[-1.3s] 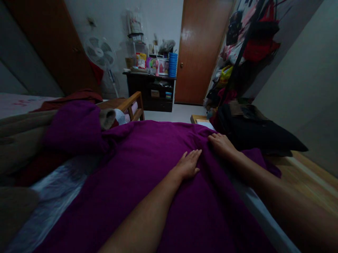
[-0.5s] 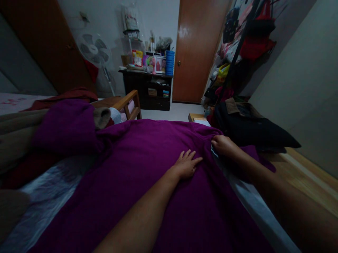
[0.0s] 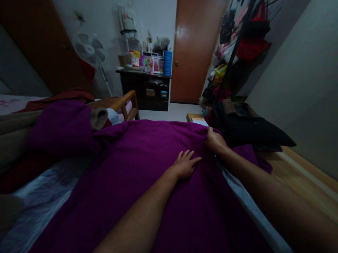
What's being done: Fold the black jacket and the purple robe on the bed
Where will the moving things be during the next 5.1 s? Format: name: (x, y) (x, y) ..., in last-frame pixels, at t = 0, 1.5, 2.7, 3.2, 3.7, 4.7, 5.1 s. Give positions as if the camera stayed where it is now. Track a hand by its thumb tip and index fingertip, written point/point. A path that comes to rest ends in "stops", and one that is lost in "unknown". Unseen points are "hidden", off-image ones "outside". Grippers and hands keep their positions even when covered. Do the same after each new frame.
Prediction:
purple robe: (156, 171) (156, 170) (155, 163) stops
left hand: (194, 168)/(201, 158) (168, 142)/(171, 138) (165, 144)/(163, 138) (167, 144)/(164, 138) (168, 145)/(165, 138) (168, 145)/(165, 138) (165, 145)/(162, 137)
right hand: (210, 139)/(208, 132) (176, 139)/(176, 134) (180, 124)/(180, 127) (181, 126)/(180, 126) (182, 124)/(181, 122) (175, 129)/(181, 125) (170, 128)/(171, 124)

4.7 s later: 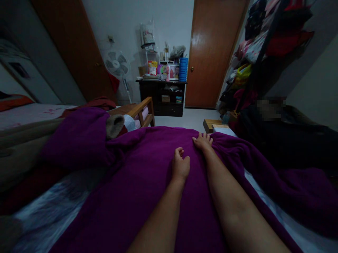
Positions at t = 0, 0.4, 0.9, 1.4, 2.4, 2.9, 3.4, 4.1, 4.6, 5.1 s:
left hand: (187, 157)/(183, 149) (183, 157)/(180, 148) (176, 153)/(170, 146) (164, 148)/(164, 145) (157, 135)/(154, 129) (169, 152)/(171, 147) unknown
right hand: (193, 137)/(200, 133) (188, 136)/(189, 131) (182, 141)/(185, 134) (178, 156)/(178, 148) (181, 154)/(180, 148) (183, 152)/(180, 149) (182, 153)/(180, 150) (181, 155)/(185, 147) stops

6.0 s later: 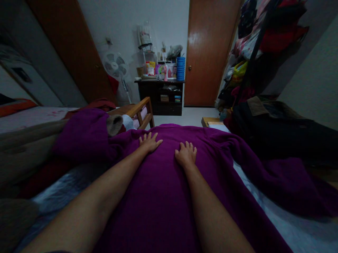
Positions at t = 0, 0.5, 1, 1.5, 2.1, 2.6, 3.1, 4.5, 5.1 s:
left hand: (162, 140)/(157, 134) (163, 161)/(161, 151) (159, 190)/(161, 175) outside/(156, 246) outside outside outside (180, 197)/(177, 181) (180, 197)/(177, 182)
right hand: (177, 150)/(181, 144) (177, 150)/(181, 144) (174, 179)/(176, 167) (177, 242)/(180, 212) outside outside (202, 249)/(195, 241) (195, 202)/(193, 204) (212, 178)/(210, 177)

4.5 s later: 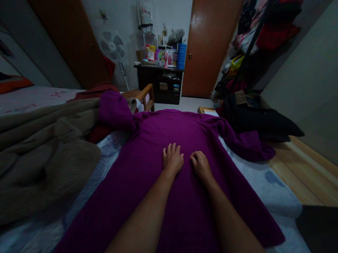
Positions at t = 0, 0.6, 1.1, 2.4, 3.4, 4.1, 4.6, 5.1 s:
left hand: (182, 154)/(180, 146) (182, 154)/(180, 146) (180, 153)/(178, 146) (162, 145)/(163, 141) (153, 145)/(151, 140) (154, 144)/(152, 140) (171, 149)/(176, 146) (175, 154)/(178, 150)
right hand: (192, 157)/(190, 158) (203, 146)/(202, 145) (204, 137)/(202, 139) (175, 121)/(173, 121) (162, 142)/(162, 144) (166, 137)/(168, 140) (181, 155)/(184, 157) (198, 179)/(198, 175)

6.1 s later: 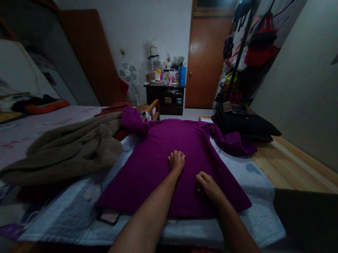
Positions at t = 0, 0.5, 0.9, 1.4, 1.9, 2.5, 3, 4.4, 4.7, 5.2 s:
purple robe: (174, 158) (174, 158) (173, 158) (172, 159) (169, 160) (168, 159) (170, 159) (165, 160) stops
left hand: (183, 156)/(183, 157) (166, 147)/(167, 154) (172, 157)/(168, 152) (187, 168)/(185, 158) (187, 170)/(187, 161) (205, 183)/(205, 161) (200, 154)/(199, 152) (150, 130)/(155, 126) (143, 133)/(149, 129) (176, 144)/(176, 143)
right hand: (196, 175)/(198, 183) (222, 163)/(223, 173) (234, 170)/(237, 167) (221, 174)/(223, 169) (211, 175)/(209, 167) (239, 152)/(244, 143) (227, 138)/(224, 136) (204, 197)/(193, 183) (207, 191)/(196, 177) (200, 200)/(197, 184)

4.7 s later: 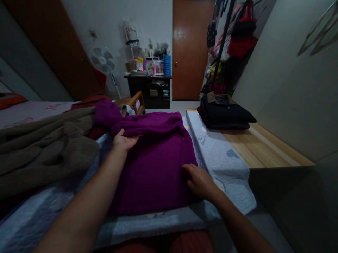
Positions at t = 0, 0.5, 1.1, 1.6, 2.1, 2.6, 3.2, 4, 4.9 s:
left hand: (123, 129)/(130, 124) (161, 138)/(161, 137) (182, 127)/(171, 122) (178, 134)/(172, 130) (182, 163)/(178, 154) (184, 189)/(189, 175) (173, 190)/(180, 172) (174, 192)/(177, 192) (172, 175)/(177, 172)
right hand: (192, 180)/(181, 169) (185, 190)/(182, 175) (194, 190)/(188, 185) (188, 192)/(182, 187) (190, 195)/(184, 180) (196, 198)/(197, 176) (198, 198)/(189, 189) (181, 173)/(181, 161) (173, 148)/(174, 142)

